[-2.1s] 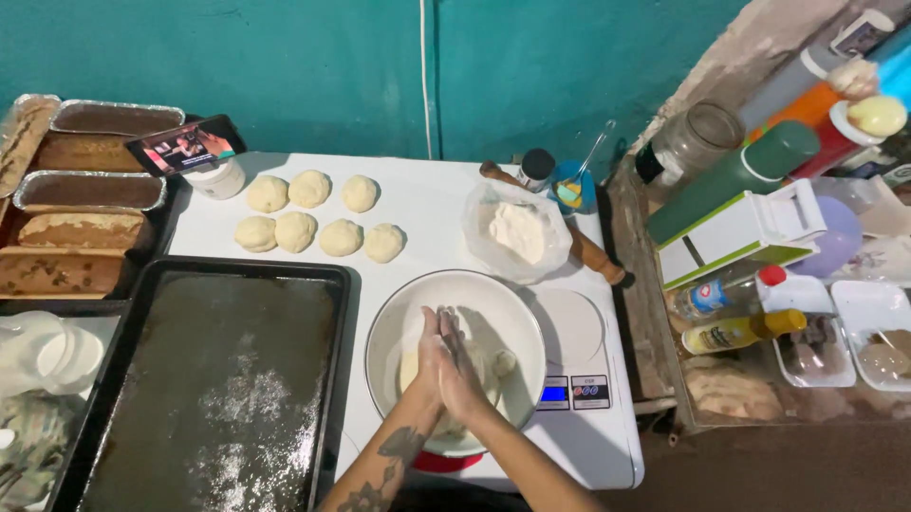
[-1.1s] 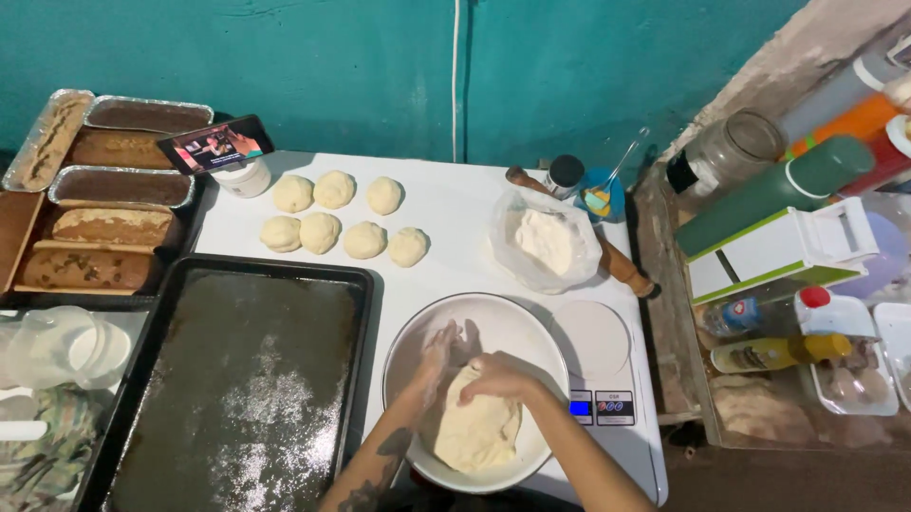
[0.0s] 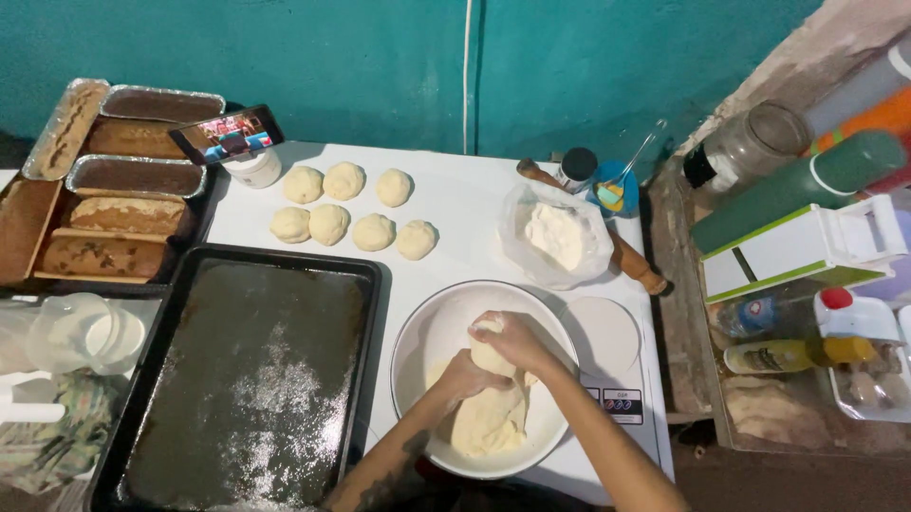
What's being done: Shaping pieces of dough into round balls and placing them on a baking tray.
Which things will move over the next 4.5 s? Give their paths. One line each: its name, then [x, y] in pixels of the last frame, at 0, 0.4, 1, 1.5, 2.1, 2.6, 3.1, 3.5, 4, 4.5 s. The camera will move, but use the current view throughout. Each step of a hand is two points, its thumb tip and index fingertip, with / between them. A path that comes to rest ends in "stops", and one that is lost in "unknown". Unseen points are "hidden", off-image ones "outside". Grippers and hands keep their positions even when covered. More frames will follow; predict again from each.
large lump of dough: [488, 405] [484, 413] [479, 413] [481, 413] [482, 414] [461, 398] [483, 394] stops
dough portion shaped into a ball: hidden hidden hidden [492, 358] [512, 371] [532, 383] [529, 335] [481, 342] [493, 346] [542, 364]
left hand: [506, 385]/[503, 368] [498, 395]/[505, 372] [497, 391]/[504, 369] [506, 395]/[514, 372] [511, 382]/[495, 357] [487, 357]/[477, 339] [489, 382]/[486, 277] [468, 315]/[484, 333] [427, 326]/[482, 320] [462, 345]/[497, 350]
right hand: [474, 323]/[476, 320] [497, 372]/[459, 338] [507, 375]/[466, 328] [513, 364]/[492, 339] [509, 362]/[497, 339] [527, 402]/[507, 401] [582, 336]/[517, 311] [510, 347]/[497, 316] [493, 334]/[500, 324] [558, 331]/[543, 343]

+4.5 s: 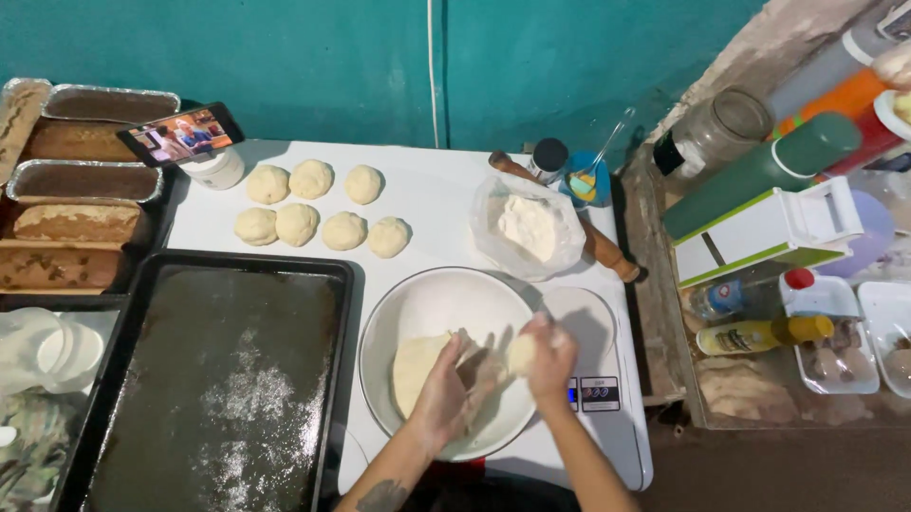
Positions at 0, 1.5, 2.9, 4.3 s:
dough portion shaped into a ball: [524, 354] [591, 323] stops
left hand: [443, 338]/[479, 342] [463, 360]/[433, 311] [484, 409]/[457, 347] [459, 390]/[452, 357]
right hand: [539, 320]/[525, 333] [513, 355]/[510, 332] [576, 325]/[605, 292] [586, 326]/[597, 317]

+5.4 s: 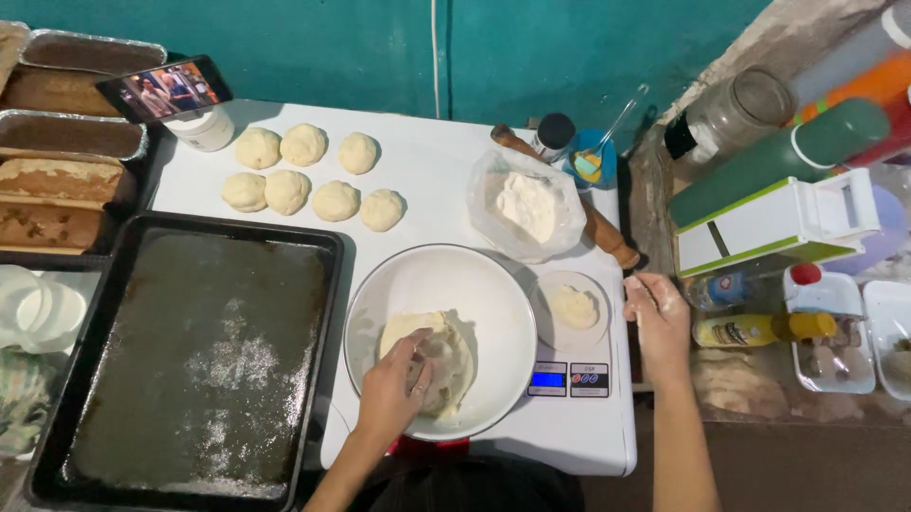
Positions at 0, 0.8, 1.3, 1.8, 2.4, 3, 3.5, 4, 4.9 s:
small scrap of dough: hidden [434, 348] [447, 359] [460, 352] hidden hidden hidden hidden [460, 367]
left hand: [432, 364]/[429, 331] [428, 350]/[419, 326] [447, 367]/[434, 343] [451, 360]/[452, 338] [450, 377]/[433, 346] [441, 374]/[438, 349] [447, 360]/[444, 343] [437, 356]/[435, 338] [461, 375]/[459, 355]
right hand: [628, 286]/[626, 288] [609, 315]/[615, 305] [454, 354]/[445, 330] [464, 357]/[463, 341] [588, 310]/[600, 305] [595, 309]/[599, 293] [634, 291]/[625, 288] [637, 294]/[628, 303] [475, 367]/[464, 353]

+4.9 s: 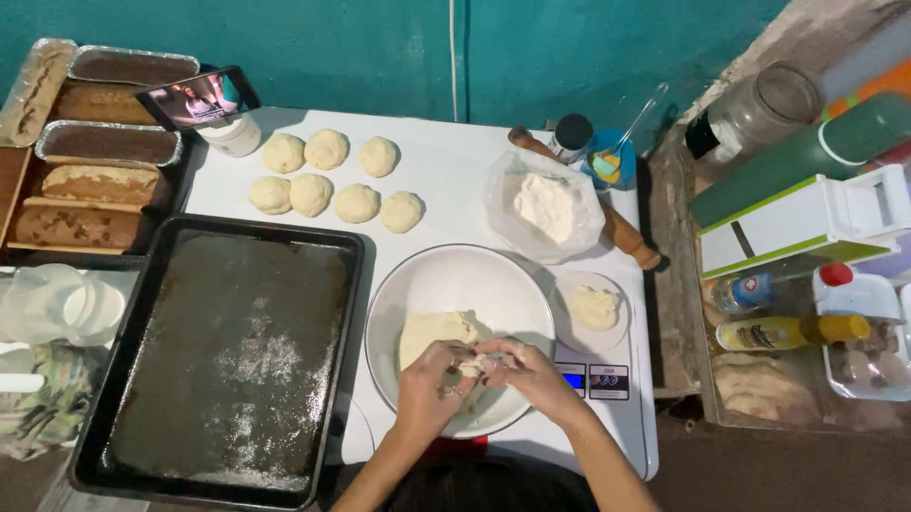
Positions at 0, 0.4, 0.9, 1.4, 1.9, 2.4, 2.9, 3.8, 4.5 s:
dough portion shaped into a ball: [594, 309] [594, 309] [594, 309] [594, 309] [594, 309] [594, 309] [594, 309] [613, 302] [486, 343]
small scrap of dough: [473, 367] [479, 361] [475, 370] [449, 349] hidden hidden hidden hidden hidden
left hand: [473, 375]/[471, 356] [491, 395]/[483, 344] [468, 373]/[473, 358] [479, 400]/[454, 333] [463, 381]/[458, 343] [462, 390]/[473, 353] [470, 375]/[467, 347] [490, 365]/[490, 333] [485, 356]/[459, 301]
right hand: [488, 367]/[476, 353] [486, 360]/[485, 348] [492, 367]/[489, 357] [599, 307]/[635, 294] [610, 309]/[608, 290] [594, 316]/[622, 287] [638, 300]/[645, 290] [624, 293]/[617, 286] [506, 306]/[495, 293]

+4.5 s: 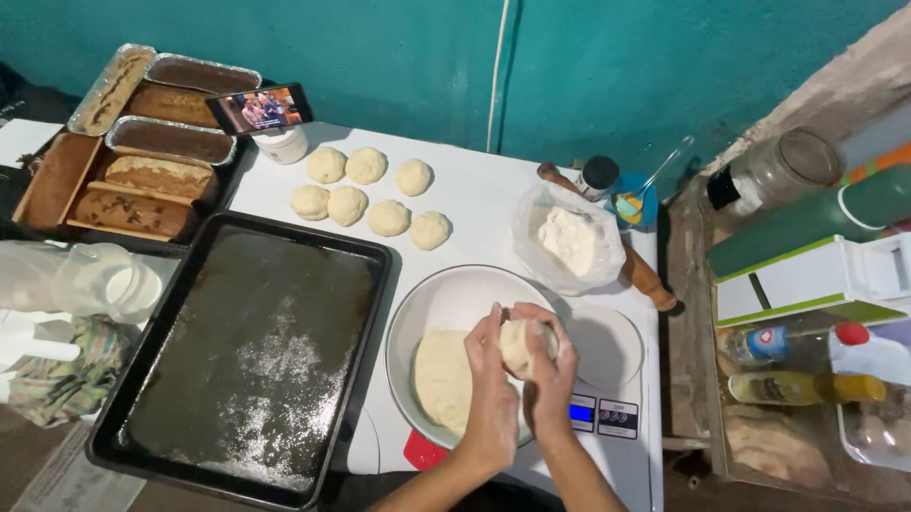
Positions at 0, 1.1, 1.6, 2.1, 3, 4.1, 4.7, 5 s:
dough portion shaped into a ball: [522, 347] [434, 389] [492, 384] [448, 391] [449, 399] [436, 379] [419, 365] [421, 348]
left hand: [513, 365]/[492, 311] [381, 331]/[438, 300] [411, 346]/[458, 320] [423, 352]/[470, 367] [387, 348]/[462, 324] [391, 338]/[457, 321] [377, 311]/[439, 294] [361, 297]/[415, 284]
right hand: [534, 322]/[523, 310] [452, 387]/[445, 365] [480, 363]/[484, 368] [433, 384]/[429, 343] [472, 382]/[443, 366] [419, 369]/[428, 339] [405, 378]/[404, 321] [406, 361]/[401, 313]

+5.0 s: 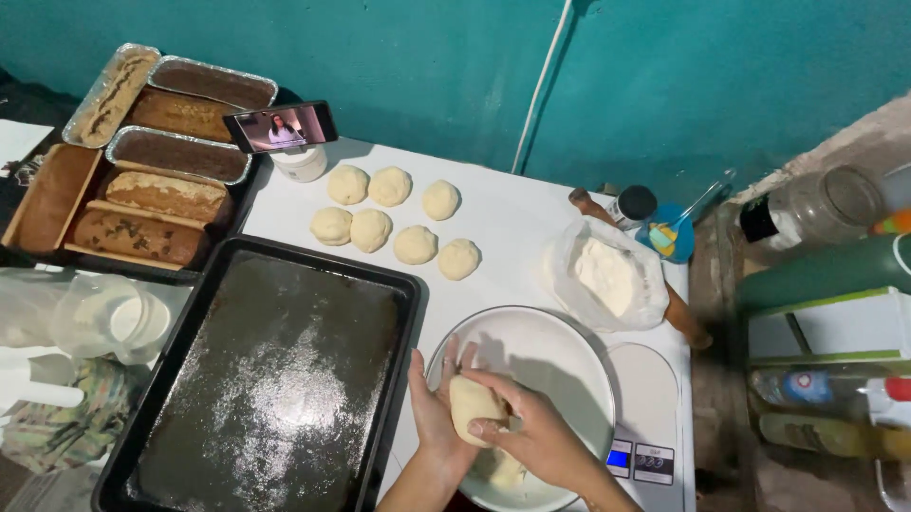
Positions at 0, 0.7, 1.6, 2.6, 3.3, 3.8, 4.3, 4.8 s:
dough portion shaped into a ball: [477, 410] [472, 213] [477, 221] stops
left hand: [414, 355]/[466, 335] [396, 321]/[413, 317] [426, 359]/[443, 356] [486, 390]/[508, 384] [513, 365]/[534, 374] [519, 376]/[533, 375] [517, 405]/[521, 376] [488, 375]/[490, 365]
right hand: [472, 437]/[462, 377] [473, 205]/[491, 184] [607, 281]/[597, 289] [619, 270]/[619, 256] [533, 393]/[518, 385] [536, 378]/[515, 363] [527, 369]/[536, 351] [490, 455]/[487, 407]

